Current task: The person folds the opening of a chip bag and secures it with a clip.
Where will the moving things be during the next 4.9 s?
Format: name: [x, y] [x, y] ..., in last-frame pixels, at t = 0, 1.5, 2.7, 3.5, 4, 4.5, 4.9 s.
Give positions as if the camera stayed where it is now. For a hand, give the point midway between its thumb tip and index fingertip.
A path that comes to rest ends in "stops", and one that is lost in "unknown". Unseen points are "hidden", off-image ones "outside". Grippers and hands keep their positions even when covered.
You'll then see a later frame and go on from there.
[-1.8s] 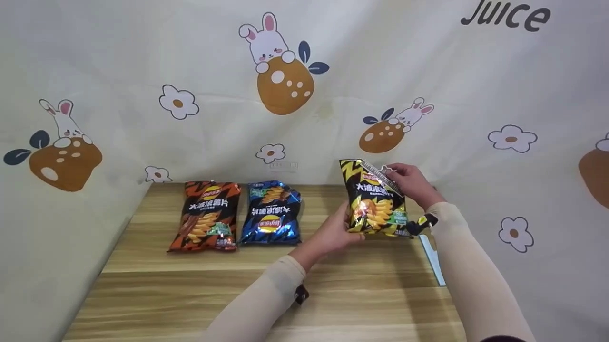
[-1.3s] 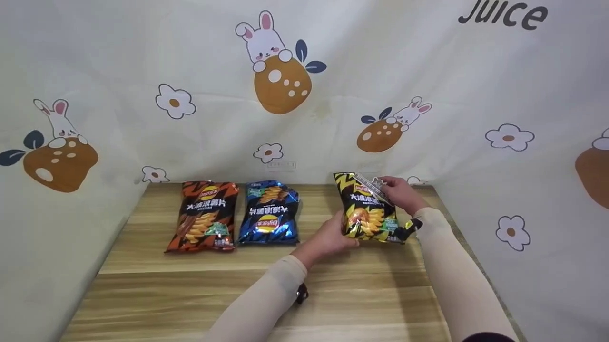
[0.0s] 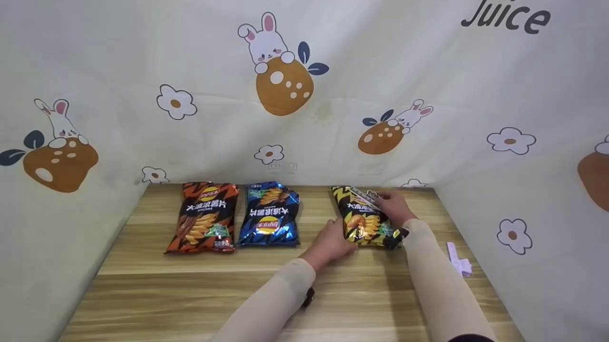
left hand: [348, 237] [282, 197] [247, 196] [249, 199] [253, 202] [259, 202] [265, 204]
right hand: [370, 199] [358, 192] [307, 205] [282, 215] stops

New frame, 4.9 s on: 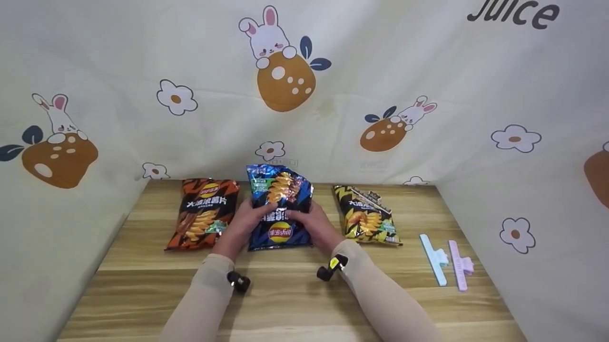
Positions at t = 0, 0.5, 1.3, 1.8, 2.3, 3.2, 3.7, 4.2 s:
blue chip bag: [280, 207] [284, 202] [308, 202] [322, 207] [327, 211] [320, 227] [319, 236] [319, 236]
left hand: [265, 201] [269, 197] [296, 200] [309, 205] [314, 208] [308, 225] [305, 236] [305, 236]
right hand: [284, 207] [288, 203] [316, 209] [327, 216] [332, 218] [326, 234] [324, 241] [326, 241]

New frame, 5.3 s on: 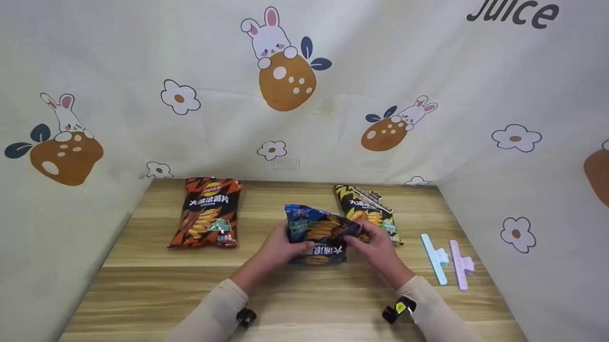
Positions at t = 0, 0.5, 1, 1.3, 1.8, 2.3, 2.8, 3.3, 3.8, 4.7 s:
left hand: [307, 234] [306, 231] [306, 212] [311, 209] [321, 213] [326, 219] [322, 217] stops

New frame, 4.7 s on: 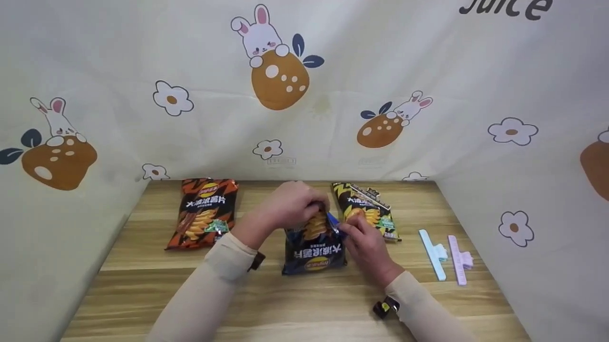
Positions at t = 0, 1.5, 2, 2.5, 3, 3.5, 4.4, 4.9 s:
right hand: [339, 232] [330, 231] [330, 237] [330, 237] [331, 234] [333, 230] [411, 228] [437, 238]

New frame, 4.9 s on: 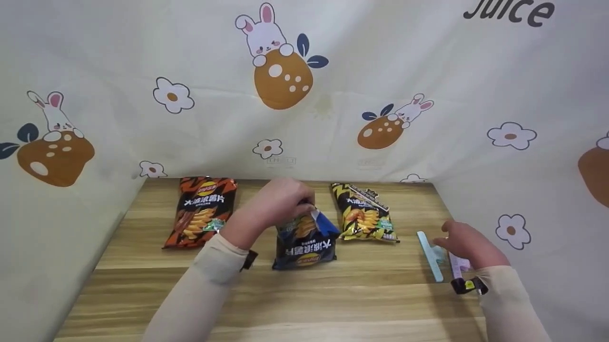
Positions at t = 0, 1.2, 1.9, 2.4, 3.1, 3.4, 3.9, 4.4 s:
light blue bag clip: [432, 256] [430, 256] [428, 255] [428, 241] [400, 219] [386, 219] [360, 221] [340, 224]
right hand: [435, 240] [428, 260] [429, 254] [428, 237] [404, 218] [389, 218] [363, 222] [344, 224]

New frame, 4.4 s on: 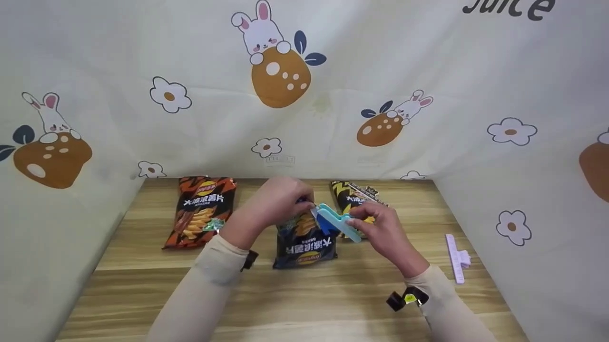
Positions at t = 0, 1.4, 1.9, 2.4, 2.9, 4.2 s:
light blue bag clip: [340, 222] [332, 221] [332, 221] [332, 221] [331, 221] [318, 213]
left hand: [309, 210] [308, 208] [294, 209] stops
right hand: [344, 222] [333, 219] [334, 218] [333, 219] [332, 219] [320, 212]

